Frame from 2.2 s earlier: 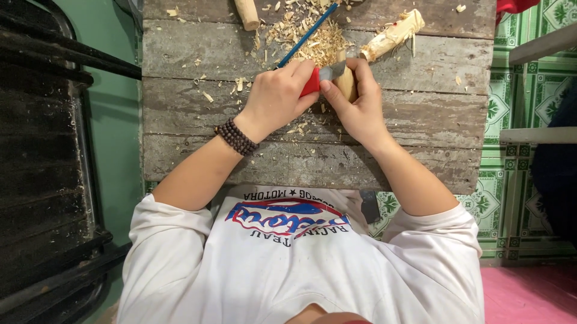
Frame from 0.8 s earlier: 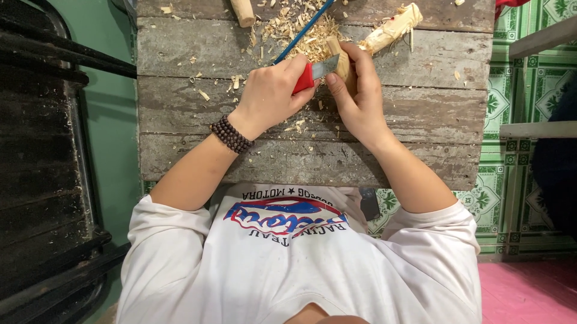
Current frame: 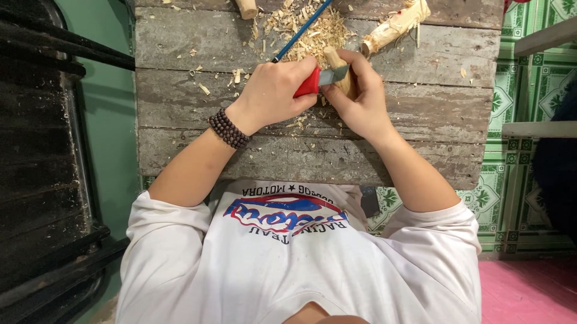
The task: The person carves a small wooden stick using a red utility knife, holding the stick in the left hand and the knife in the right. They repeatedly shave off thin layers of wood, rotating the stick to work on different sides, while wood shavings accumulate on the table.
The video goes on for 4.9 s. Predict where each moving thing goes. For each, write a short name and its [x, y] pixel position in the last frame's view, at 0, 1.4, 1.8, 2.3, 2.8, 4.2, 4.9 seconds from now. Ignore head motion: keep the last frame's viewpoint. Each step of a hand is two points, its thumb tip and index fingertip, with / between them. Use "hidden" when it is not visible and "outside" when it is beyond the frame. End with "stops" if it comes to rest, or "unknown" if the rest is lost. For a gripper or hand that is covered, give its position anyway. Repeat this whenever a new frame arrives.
red utility knife: [308, 83] [307, 81] [313, 72] [315, 75] [319, 72] [307, 61] [312, 63]
smooth wooden stick with a notched end: [341, 75] [339, 72] [345, 74] [348, 72] [352, 66] [353, 69] [357, 65]
left hand: [313, 92]/[308, 72] [301, 87]/[305, 73] [307, 85]/[309, 61] [316, 87]/[316, 53] [319, 83]/[317, 60] [315, 65]/[325, 40] [318, 72]/[326, 40]
right hand: [326, 83]/[330, 58] [319, 83]/[328, 51] [322, 77]/[334, 60] [324, 76]/[334, 59] [330, 71]/[339, 58] [329, 72]/[341, 60] [335, 66]/[345, 57]

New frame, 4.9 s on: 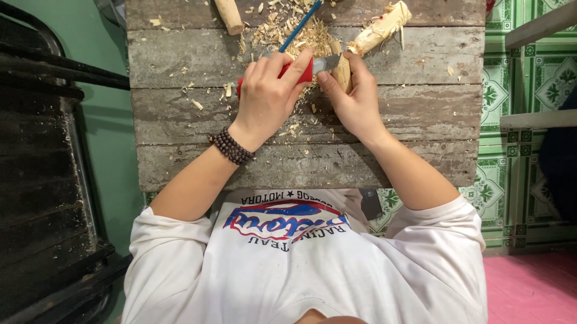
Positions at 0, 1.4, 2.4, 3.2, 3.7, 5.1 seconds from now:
red utility knife: [298, 72] [302, 83] [301, 86] [300, 90] [303, 90] [294, 78]
smooth wooden stick with a notched end: [341, 70] [337, 79] [335, 80] [339, 80] [346, 77] [352, 84]
left hand: [304, 80]/[308, 49] [311, 89]/[309, 91] [309, 91]/[303, 97] [308, 95]/[306, 99] [313, 103]/[317, 94] [306, 88]/[304, 78]
right hand: [319, 73]/[328, 63] [309, 84]/[323, 71] [309, 82]/[320, 77] [311, 85]/[324, 68] [322, 82]/[334, 62] [361, 58]/[356, 64]

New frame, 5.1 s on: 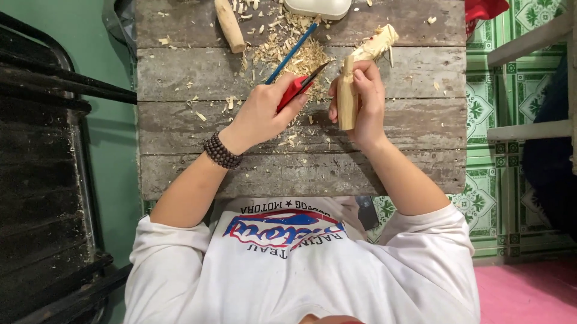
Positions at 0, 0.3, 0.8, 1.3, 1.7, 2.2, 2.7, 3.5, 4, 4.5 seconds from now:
red utility knife: [294, 90] [298, 92] [294, 93] [301, 97] [304, 98] [298, 100] [295, 97] [296, 99] [300, 97] [304, 95]
smooth wooden stick with a notched end: [347, 95] [337, 96] [332, 92] [336, 94] [338, 93] stops
left hand: [305, 99]/[303, 90] [305, 99]/[304, 86] [292, 98]/[288, 80] [311, 107]/[297, 92] [312, 107]/[298, 92] [308, 107]/[298, 91] [305, 104]/[292, 93] [307, 105]/[293, 93] [306, 105]/[295, 90] [313, 103]/[297, 88]
right hand: [355, 72]/[351, 76] [344, 73]/[333, 72] [311, 102]/[319, 75] [315, 92]/[325, 88] [316, 89]/[324, 88] [311, 102]/[327, 78] [310, 95]/[330, 88] [312, 95]/[331, 79] [316, 92]/[324, 71] [316, 85]/[323, 86]

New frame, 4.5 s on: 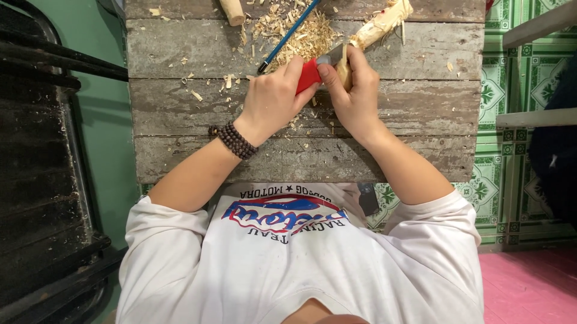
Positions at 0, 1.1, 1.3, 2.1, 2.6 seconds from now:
red utility knife: [307, 76] [305, 73] [283, 57] [294, 56] [295, 58]
smooth wooden stick with a notched end: [343, 70] [341, 70] [319, 83] [312, 96] [312, 96]
left hand: [318, 85]/[301, 68] [314, 85]/[300, 69] [296, 64]/[279, 48] [298, 71]/[290, 46] [304, 68]/[295, 45]
right hand: [322, 65]/[329, 66] [318, 66]/[324, 64] [309, 96]/[317, 59] [376, 211]/[385, 203] [371, 207]/[367, 205]

